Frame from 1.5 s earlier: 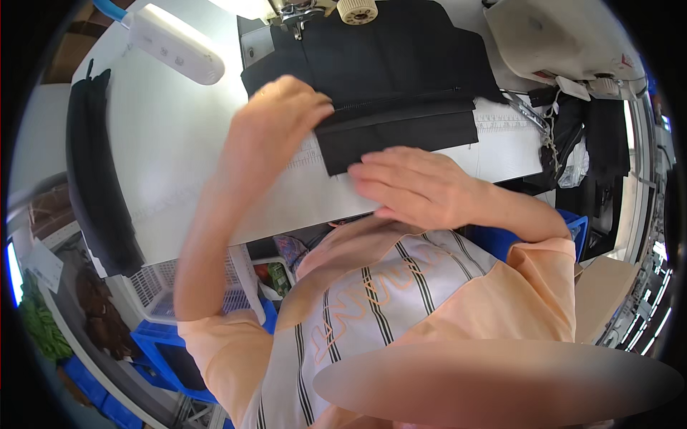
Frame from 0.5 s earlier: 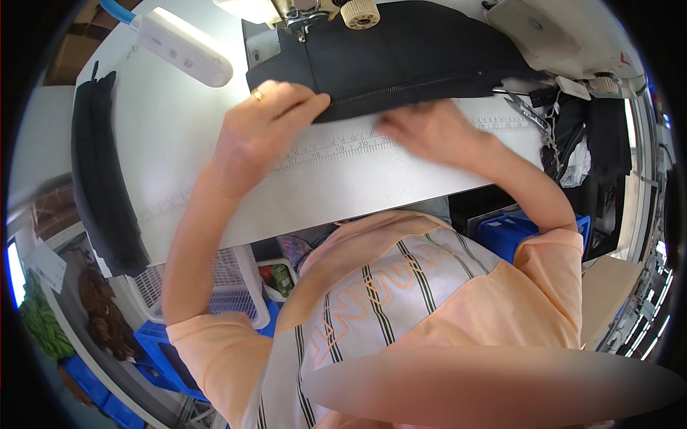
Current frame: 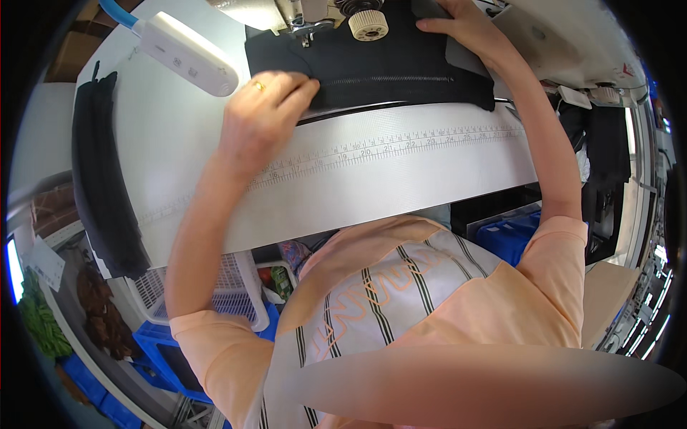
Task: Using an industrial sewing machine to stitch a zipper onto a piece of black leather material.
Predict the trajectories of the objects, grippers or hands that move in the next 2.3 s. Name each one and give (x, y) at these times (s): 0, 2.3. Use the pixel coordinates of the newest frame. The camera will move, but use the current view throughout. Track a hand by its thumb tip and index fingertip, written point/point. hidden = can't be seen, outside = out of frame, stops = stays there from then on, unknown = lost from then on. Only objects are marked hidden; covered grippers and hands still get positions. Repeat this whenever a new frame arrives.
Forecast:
black leather panel with zipper: (376, 62) (364, 48)
left hand: (299, 104)/(313, 83) (289, 88)/(299, 70)

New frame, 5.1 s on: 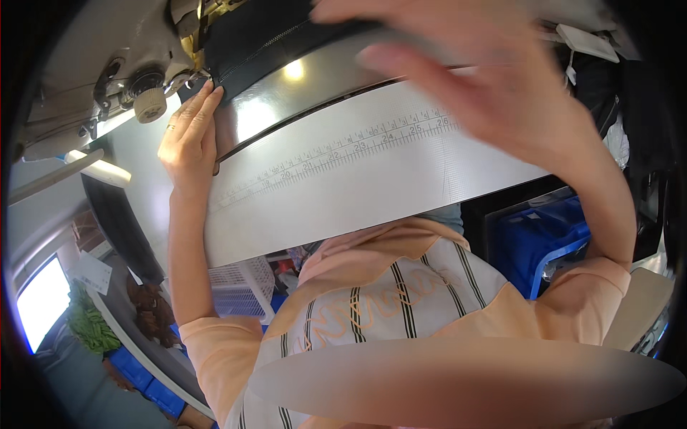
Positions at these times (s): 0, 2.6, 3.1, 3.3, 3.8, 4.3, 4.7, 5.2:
black leather panel with zipper: (274, 38) (294, 29) (292, 25) (297, 20) (275, 33) (285, 32) stops
left hand: (213, 99)/(225, 78) (232, 90)/(230, 74) (234, 90)/(231, 73) (238, 89)/(232, 73) (235, 94)/(232, 78) stops

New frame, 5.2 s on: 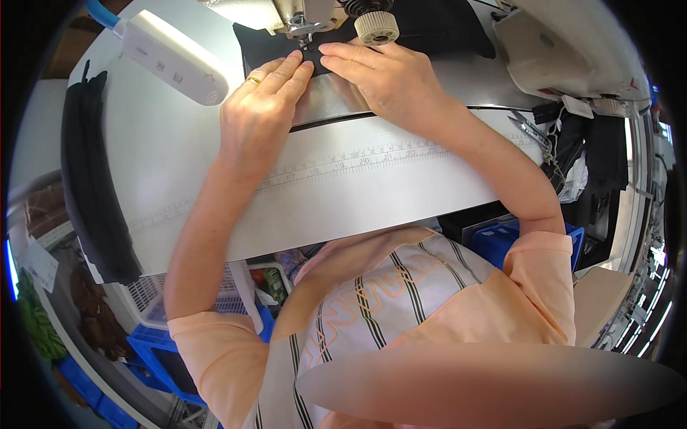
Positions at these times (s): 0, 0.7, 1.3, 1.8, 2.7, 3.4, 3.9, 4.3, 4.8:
black leather panel with zipper: (367, 43) (377, 33) (387, 119) (378, 139) (378, 133) (378, 128) (375, 131) (382, 120) (384, 126)
left hand: (296, 86)/(306, 65) (293, 75)/(303, 55) (310, 96)/(292, 68) (313, 104)/(309, 69) (321, 107)/(305, 65) (298, 204)/(318, 178) (310, 199)/(323, 185) (345, 172)/(330, 167) (351, 172)/(332, 171)
right hand: (347, 74)/(331, 60) (354, 61)/(340, 49) (395, 219)/(392, 205) (335, 105)/(336, 36) (350, 72)/(327, 42) (389, 212)/(386, 178) (415, 257)/(420, 245) (422, 263)/(424, 247) (411, 178)/(403, 170)

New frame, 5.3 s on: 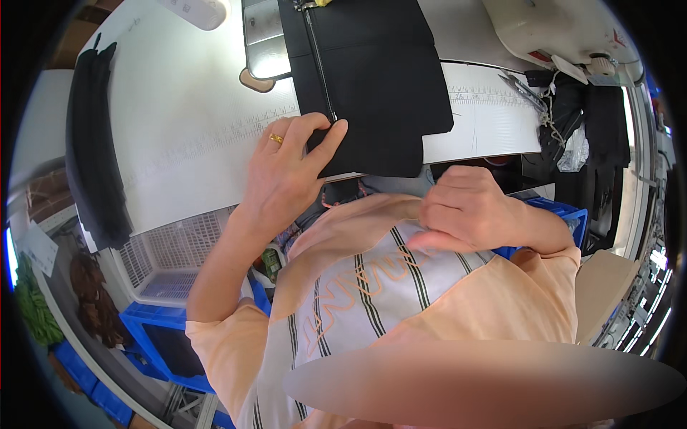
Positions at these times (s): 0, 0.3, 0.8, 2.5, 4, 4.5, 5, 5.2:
black leather panel with zipper: (367, 77) (367, 76) (365, 81) (364, 66) (346, 23) (345, 17) stops
left hand: (308, 167)/(344, 125) (321, 165)/(341, 127) (322, 174)/(341, 132) (304, 80)/(307, 53) (309, 50)/(306, 29) (305, 46)/(306, 26) (297, 37)/(304, 20) (293, 38)/(301, 20)
right hand: (410, 204)/(427, 187) (360, 103)/(349, 93) (361, 63)/(323, 48) (374, 137)/(341, 121) (356, 38)/(333, 35) (337, 31)/(328, 18) (340, 32)/(329, 17) outside

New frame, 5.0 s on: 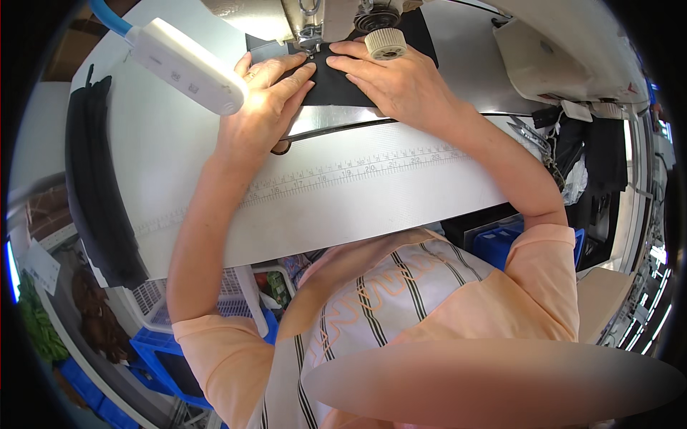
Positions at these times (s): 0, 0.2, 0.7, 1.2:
black leather panel with zipper: (354, 59) (351, 59) (359, 62) (385, 106)
left hand: (304, 84)/(312, 65) (301, 85)/(308, 66) (289, 79)/(302, 65) (324, 107)/(310, 78)
right hand: (349, 79)/(338, 63) (396, 32)/(385, 16) outside (477, 132)/(493, 141)

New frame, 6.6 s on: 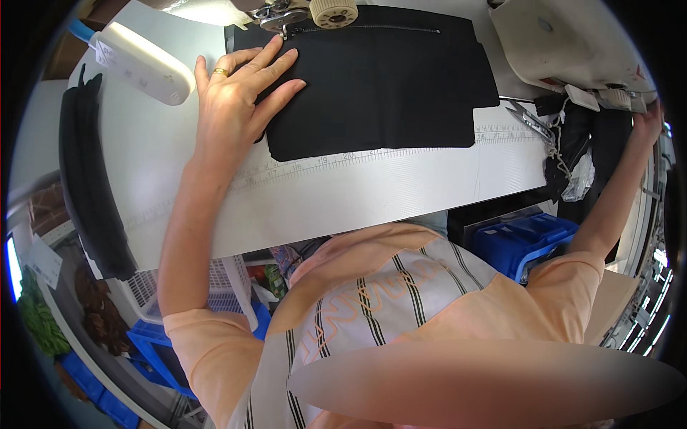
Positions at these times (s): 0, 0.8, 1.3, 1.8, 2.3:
black leather panel with zipper: (376, 84) (376, 80) (372, 80) (360, 196) (388, 260)
left hand: (296, 86)/(290, 57) (299, 84)/(292, 54) (303, 84)/(300, 53) (322, 116)/(342, 81) (351, 219)/(369, 208)

